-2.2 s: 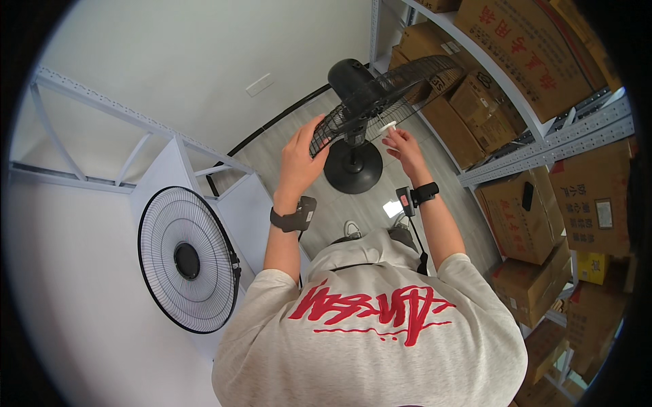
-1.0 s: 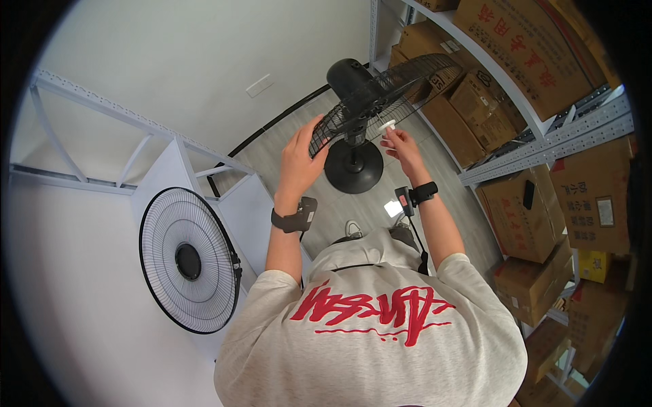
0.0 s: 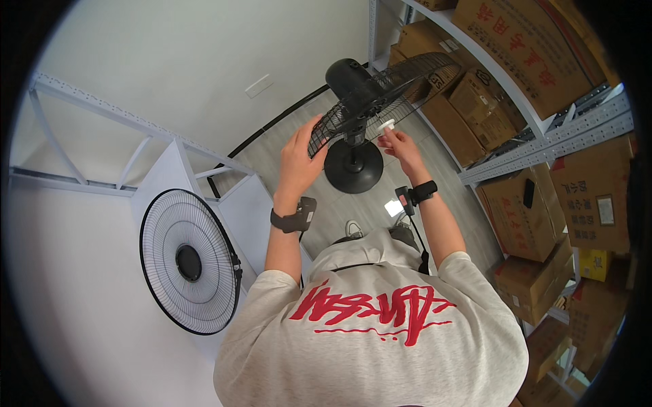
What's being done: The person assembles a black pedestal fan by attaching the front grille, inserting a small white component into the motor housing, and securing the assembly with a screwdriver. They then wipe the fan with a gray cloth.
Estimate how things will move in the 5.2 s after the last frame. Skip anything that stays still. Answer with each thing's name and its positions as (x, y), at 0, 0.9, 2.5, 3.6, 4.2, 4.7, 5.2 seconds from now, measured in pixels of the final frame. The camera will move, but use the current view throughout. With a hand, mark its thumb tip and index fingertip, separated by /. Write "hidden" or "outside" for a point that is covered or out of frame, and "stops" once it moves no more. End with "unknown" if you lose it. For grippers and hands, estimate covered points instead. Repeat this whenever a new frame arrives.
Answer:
black front fan grille: (188, 263) (188, 263) (188, 263) (181, 261) (157, 250) (150, 257) (258, 286)
left hand: (325, 142)/(320, 116) (318, 152)/(297, 124) (234, 304)/(220, 311) (216, 293)/(210, 295) (158, 286)/(157, 289) (123, 339)/(122, 337) outside
right hand: (389, 124)/(381, 134) (381, 128)/(388, 127) (343, 176)/(344, 175) (311, 198)/(313, 197) (332, 191)/(333, 192) (358, 179)/(357, 180) (366, 166)/(350, 165)

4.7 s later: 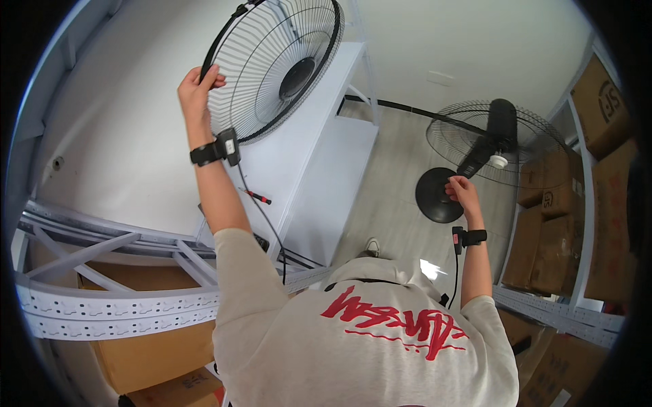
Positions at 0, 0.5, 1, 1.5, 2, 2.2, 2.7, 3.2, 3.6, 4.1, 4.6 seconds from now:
black front fan grille: (283, 69) (335, 147) (424, 193) (469, 206) (479, 198) (484, 195) (489, 189) (487, 184) (483, 182) (483, 178) (482, 177)
left hand: (216, 67)/(214, 68) (202, 140)/(202, 143) (374, 177)/(364, 174) (443, 163)/(435, 158) (468, 149)/(466, 145) (484, 147)/(482, 143) (495, 151)/(498, 138) (487, 142)/(496, 129) (482, 141)/(491, 124) (483, 132)/(495, 112) (482, 134)/(493, 113)
right hand: (450, 178)/(448, 180) (468, 165)/(458, 160) (491, 209)/(479, 205) (522, 243)/(515, 240) (527, 241)/(523, 232) (530, 232)/(526, 224) (535, 213)/(530, 205) (533, 209)/(527, 200) (533, 209)/(526, 200) (528, 207)/(521, 198) (525, 207)/(519, 198)

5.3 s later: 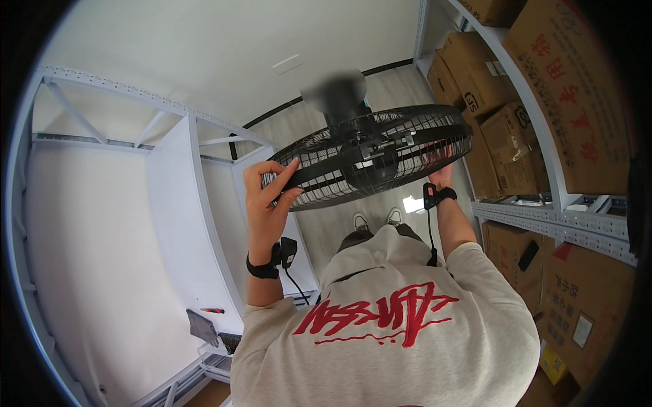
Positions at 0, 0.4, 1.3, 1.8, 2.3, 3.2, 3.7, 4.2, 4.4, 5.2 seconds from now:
left hand: (301, 193)/(294, 162) (298, 194)/(292, 163) (291, 192)/(293, 170) (292, 194)/(293, 173) (284, 190)/(290, 168) (290, 186)/(277, 161) (294, 187)/(286, 161) (294, 183)/(286, 158) (284, 185)/(278, 162) (252, 196)/(248, 165)

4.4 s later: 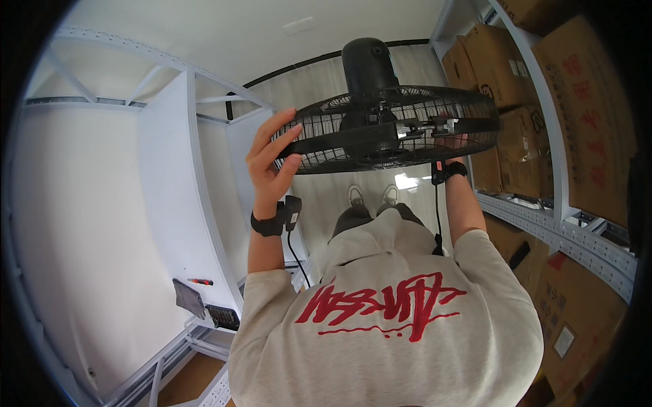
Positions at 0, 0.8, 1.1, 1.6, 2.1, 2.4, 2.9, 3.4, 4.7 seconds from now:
black front fan grille: (385, 142) (376, 146) (375, 147) (384, 150) (388, 154) (398, 162) (400, 159) (407, 161) (399, 179)
left hand: (301, 154)/(298, 127) (259, 162)/(255, 127) (254, 157)/(260, 126) (267, 152)/(274, 141) (273, 153)/(282, 145) (277, 153)/(285, 144) (318, 144)/(307, 134) (331, 137)/(320, 126) (329, 142)/(319, 129)

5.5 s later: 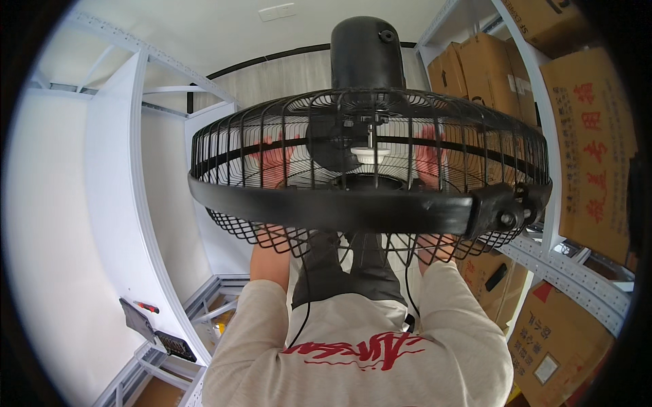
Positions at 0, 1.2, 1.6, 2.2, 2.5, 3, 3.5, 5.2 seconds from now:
black front fan grille: (371, 187) (363, 193) (366, 195) (397, 191) (403, 186) (411, 188) (411, 195) (377, 174)
left hand: (282, 149)/(270, 137) (279, 155)/(271, 144) (249, 162)/(251, 149) (324, 139)/(318, 124) (333, 133)/(326, 120) (345, 136)/(338, 119) (345, 133)/(348, 119) (243, 156)/(240, 139)

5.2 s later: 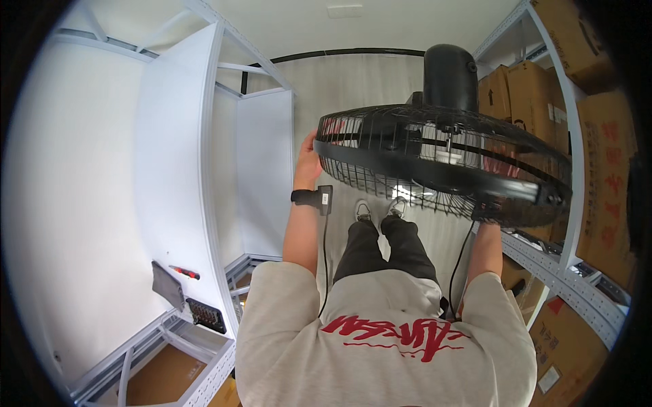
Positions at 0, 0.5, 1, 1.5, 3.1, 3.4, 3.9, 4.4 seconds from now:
black front fan grille: (438, 176) (433, 145) (441, 151) (449, 159) (449, 159) (449, 159) (449, 159) (453, 153)
red and black screwdriver: (184, 272) (184, 272) (184, 272) (184, 272) (179, 268) (194, 263) (539, 261) (576, 220)
left hand: (324, 139)/(322, 123) (310, 126)/(313, 114) (291, 121)/(300, 100) (298, 143)/(301, 110) (178, 284)/(176, 273) (154, 250)/(162, 232) (496, 198)/(502, 160) (528, 183)/(535, 157)
right hand: (522, 171)/(514, 156) (522, 166)/(517, 153) (537, 166)/(529, 150) (591, 191)/(596, 170) (195, 266)/(192, 257) (229, 258)/(221, 249) (527, 245)/(540, 234) (566, 211)/(574, 199)

